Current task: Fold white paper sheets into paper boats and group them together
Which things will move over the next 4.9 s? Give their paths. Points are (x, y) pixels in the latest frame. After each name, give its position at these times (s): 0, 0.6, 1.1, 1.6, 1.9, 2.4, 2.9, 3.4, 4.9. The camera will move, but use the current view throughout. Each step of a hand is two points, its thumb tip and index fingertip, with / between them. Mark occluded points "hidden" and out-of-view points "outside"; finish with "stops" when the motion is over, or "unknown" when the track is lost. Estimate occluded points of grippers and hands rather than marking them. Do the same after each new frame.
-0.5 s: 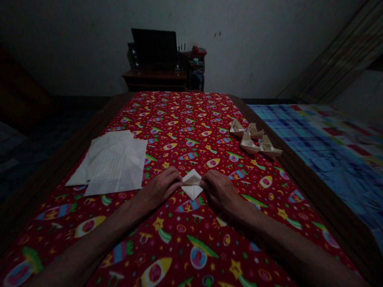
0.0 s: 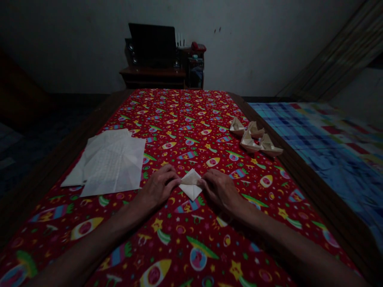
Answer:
folded white origami paper: (191, 184) (192, 185) (193, 185) (193, 185) (192, 185) (190, 185) (192, 186) (195, 175) (196, 184)
left hand: (180, 179)/(179, 184) (183, 184)/(192, 176) (181, 197)/(197, 182) (184, 197)/(196, 181) (186, 197)/(194, 181) (174, 194)/(181, 183) (186, 178)/(180, 184) (198, 185)/(198, 179) (186, 197)/(199, 183)
right hand: (201, 181)/(203, 186) (199, 179)/(206, 185) (200, 179)/(204, 184) (200, 178)/(203, 180) (207, 194)/(193, 182) (212, 195)/(199, 184) (206, 191)/(199, 184) (196, 169)/(195, 184) (202, 199)/(201, 193)

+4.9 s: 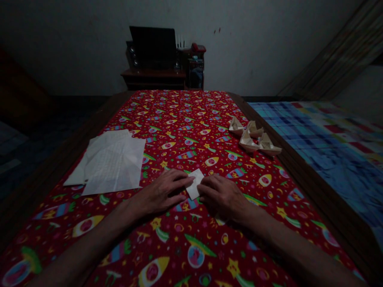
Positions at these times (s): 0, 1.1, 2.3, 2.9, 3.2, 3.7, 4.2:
left hand: (185, 196)/(197, 182) (190, 180)/(187, 183) (183, 175)/(189, 168) (194, 201)/(202, 183) (194, 198)/(201, 182) (183, 198)/(188, 181) (187, 181)/(185, 183)
right hand: (201, 197)/(200, 192) (206, 183)/(208, 188) (206, 180)/(209, 185) (206, 180)/(208, 184) (207, 181)/(208, 183) (216, 204)/(201, 187) (207, 202)/(194, 186)

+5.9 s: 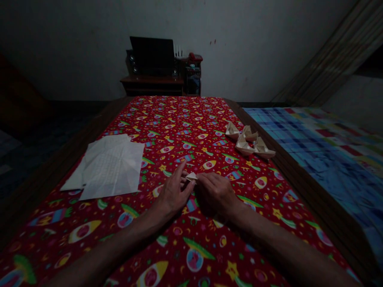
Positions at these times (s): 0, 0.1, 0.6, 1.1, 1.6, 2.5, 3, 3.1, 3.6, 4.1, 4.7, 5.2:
folded white origami paper: (191, 177) (190, 177) (192, 180) (191, 184) (192, 190) (191, 188) (191, 189) (192, 188) (192, 188) (193, 189) stops
left hand: (193, 181)/(189, 159) (193, 182)/(190, 161) (187, 183)/(192, 166) (187, 185)/(192, 181) (187, 192)/(195, 185) (185, 191)/(195, 182) (185, 193)/(195, 183) (185, 192)/(195, 183) (188, 192)/(196, 184) (186, 197)/(192, 190) (187, 191)/(187, 195) (187, 188)/(184, 192)
right hand: (200, 183)/(196, 181) (200, 184)/(196, 183) (202, 183)/(200, 182) (199, 186)/(199, 189) (200, 186)/(198, 186) (200, 185)/(197, 185) (200, 184)/(196, 184) (200, 183)/(198, 185) (198, 187)/(196, 186) (203, 196)/(197, 189) (201, 189)/(204, 193) (201, 187)/(205, 192)

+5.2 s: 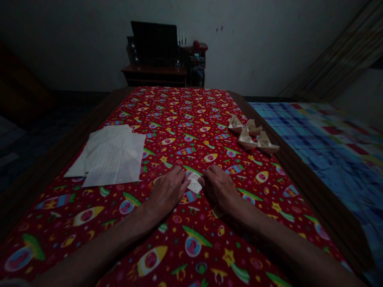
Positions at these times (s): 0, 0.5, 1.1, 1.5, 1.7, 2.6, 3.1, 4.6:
folded white origami paper: (194, 183) (196, 177) (187, 165) (187, 173) (186, 175) (183, 177) (183, 176) (184, 184)
left hand: (188, 180)/(184, 184) (192, 185)/(186, 182) (182, 174)/(185, 170) (189, 179)/(187, 181) (184, 180)/(184, 179) (176, 176)/(173, 179) (176, 174)/(172, 179) (183, 173)/(183, 173)
right hand: (201, 179)/(205, 184) (207, 176)/(207, 180) (197, 184)/(197, 180) (192, 181)/(191, 179) (190, 178)/(191, 179) (190, 175)/(193, 176) (191, 173)/(194, 175) (190, 175)/(191, 181)

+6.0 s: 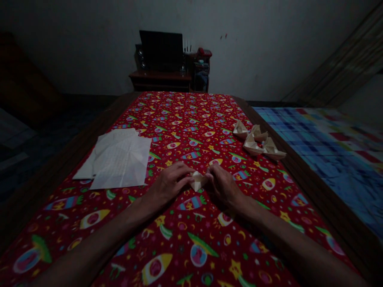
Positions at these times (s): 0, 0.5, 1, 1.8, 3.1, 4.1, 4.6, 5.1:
left hand: (192, 178)/(196, 173) (178, 177)/(179, 178) (178, 177)/(182, 177) (194, 201)/(201, 182) (180, 181)/(184, 170) (181, 181)/(184, 182) (187, 182)/(187, 178) (193, 179)/(193, 181)
right hand: (208, 173)/(209, 180) (212, 175)/(215, 180) (202, 182)/(202, 177) (203, 180)/(207, 183) (200, 189)/(198, 177) (209, 183)/(212, 187) (208, 188)/(209, 191) (206, 186)/(206, 184)

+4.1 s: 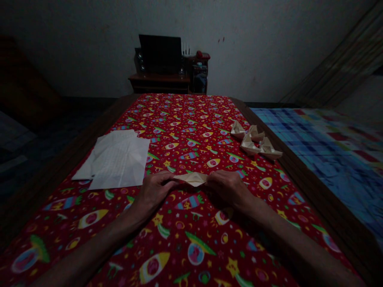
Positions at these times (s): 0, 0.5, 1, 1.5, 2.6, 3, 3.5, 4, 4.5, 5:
folded white origami paper: (191, 179) (191, 180) (193, 182) (198, 174) (201, 186) (200, 185) (195, 179) (195, 180) (194, 179) (194, 185)
left hand: (178, 180)/(181, 181) (184, 182)/(185, 178) (190, 178)/(191, 180) (190, 178)/(190, 172) (196, 184)/(198, 176) (196, 185)/(201, 179) (196, 184)/(193, 167) (193, 182)/(188, 162) (194, 186)/(186, 161) (189, 188)/(195, 185)
right hand: (207, 183)/(209, 186) (206, 187)/(206, 190) (203, 185)/(203, 183) (205, 181)/(202, 183) (198, 184)/(195, 193) (199, 183)/(194, 189) (204, 178)/(201, 181) (202, 180)/(203, 188) (202, 181)/(202, 189) (197, 198)/(193, 202)

